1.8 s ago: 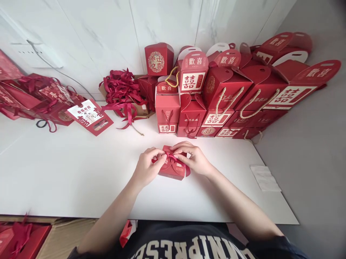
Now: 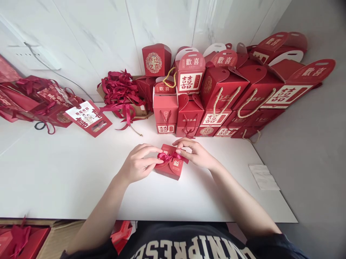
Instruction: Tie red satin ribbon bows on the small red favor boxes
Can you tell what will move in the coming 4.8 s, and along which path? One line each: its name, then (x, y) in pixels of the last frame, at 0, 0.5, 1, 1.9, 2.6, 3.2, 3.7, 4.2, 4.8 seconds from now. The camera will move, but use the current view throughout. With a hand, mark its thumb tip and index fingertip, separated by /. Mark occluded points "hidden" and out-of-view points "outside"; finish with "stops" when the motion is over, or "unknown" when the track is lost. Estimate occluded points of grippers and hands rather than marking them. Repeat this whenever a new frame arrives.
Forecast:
left hand: (155, 159)/(163, 163) (155, 159)/(170, 156) (155, 159)/(167, 156) (166, 150)/(161, 159) (165, 150)/(160, 159) (169, 152)/(162, 158) (171, 161)/(164, 160) (171, 161)/(168, 158) (171, 161)/(166, 159)
right hand: (178, 151)/(179, 155) (178, 150)/(179, 153) (179, 150)/(179, 153) (180, 149)/(183, 155) (186, 161)/(193, 169) (192, 157)/(198, 163) (179, 152)/(178, 152) (180, 150)/(187, 157) (181, 149)/(181, 157)

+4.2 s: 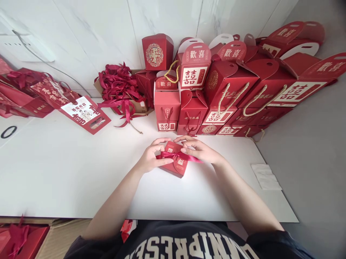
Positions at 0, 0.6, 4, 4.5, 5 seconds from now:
left hand: (173, 161)/(169, 157) (172, 160)/(167, 158) (152, 156)/(155, 153) (150, 153)/(152, 148) (162, 152)/(163, 151)
right hand: (182, 149)/(189, 157) (183, 148)/(182, 156) unknown

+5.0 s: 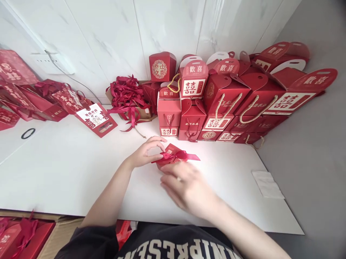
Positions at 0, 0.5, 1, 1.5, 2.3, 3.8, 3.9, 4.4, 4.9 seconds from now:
left hand: (163, 154)/(165, 153) (165, 149)/(162, 156) (172, 154)/(171, 155) (178, 155)/(171, 152) (172, 157)/(172, 157) (169, 154)/(172, 154) (168, 153)/(172, 152) (165, 152)/(172, 146) (169, 157)/(168, 159)
right hand: (161, 185)/(160, 183) (155, 174)/(151, 166) (185, 181)/(179, 182) (185, 145)/(181, 141) (189, 166)/(193, 167) (180, 156)/(183, 163) (181, 157)/(183, 164) (183, 154)/(183, 162) (183, 154)/(185, 162)

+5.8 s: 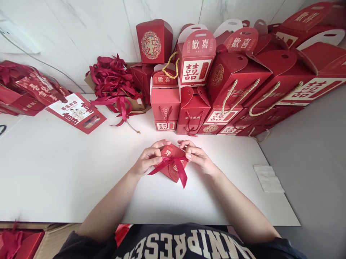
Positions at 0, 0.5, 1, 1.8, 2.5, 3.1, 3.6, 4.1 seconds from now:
left hand: (164, 158)/(156, 164) (168, 157)/(168, 164) (173, 162)/(165, 165) (174, 164)/(168, 160) (174, 165)/(166, 160) (175, 166)/(169, 160) (175, 168)/(168, 163) (162, 160)/(153, 163)
right hand: (186, 155)/(191, 163) (175, 167)/(178, 159) (186, 158)/(188, 164) (199, 170)/(193, 171) (183, 168)/(189, 176) (194, 182)/(199, 187) (184, 160)/(186, 165) (185, 159)/(190, 166)

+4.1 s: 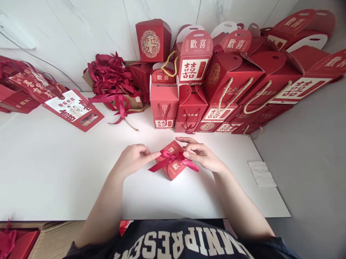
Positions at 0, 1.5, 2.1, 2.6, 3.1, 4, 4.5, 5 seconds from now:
small red favor box with satin ribbon bow: (172, 160) (174, 160) (176, 160) (175, 162) (174, 162) (167, 163) (67, 154) (7, 112)
left hand: (161, 156)/(152, 160) (162, 163)/(157, 164) (170, 159)/(166, 163) (168, 155)/(160, 162) (169, 159)/(161, 164) (164, 186)/(162, 137) (64, 156)/(39, 156) (77, 133)/(66, 133)
right hand: (184, 154)/(188, 161) (189, 145)/(192, 156) (186, 150)/(190, 158) (185, 155)/(194, 162) (192, 146)/(192, 154) (193, 173)/(194, 175) (189, 167)/(189, 171) (188, 167)/(189, 170)

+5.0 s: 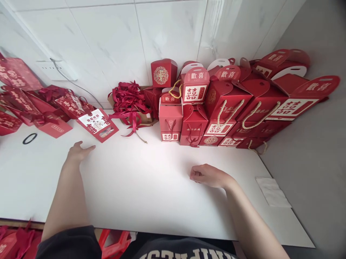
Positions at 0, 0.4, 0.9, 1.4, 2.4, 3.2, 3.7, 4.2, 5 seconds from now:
red gift box with gold emblem and rope handles: (227, 100) (227, 100) (224, 96) (227, 83) (181, 162) (176, 165) (181, 170) (186, 171) (185, 169)
left hand: (100, 142)/(90, 142) (126, 120)/(120, 115) (170, 153)/(170, 153) (165, 153)/(165, 153) (177, 173)/(176, 173) (163, 168)/(165, 176) (163, 167)/(164, 179) (166, 173)/(175, 185) (167, 171)/(173, 184)
right hand: (194, 178)/(195, 182) (205, 144)/(204, 146) (216, 107)/(223, 106) (225, 88)/(216, 89) (184, 176)/(183, 169) (171, 169)/(174, 171) (194, 172)/(190, 181) unknown

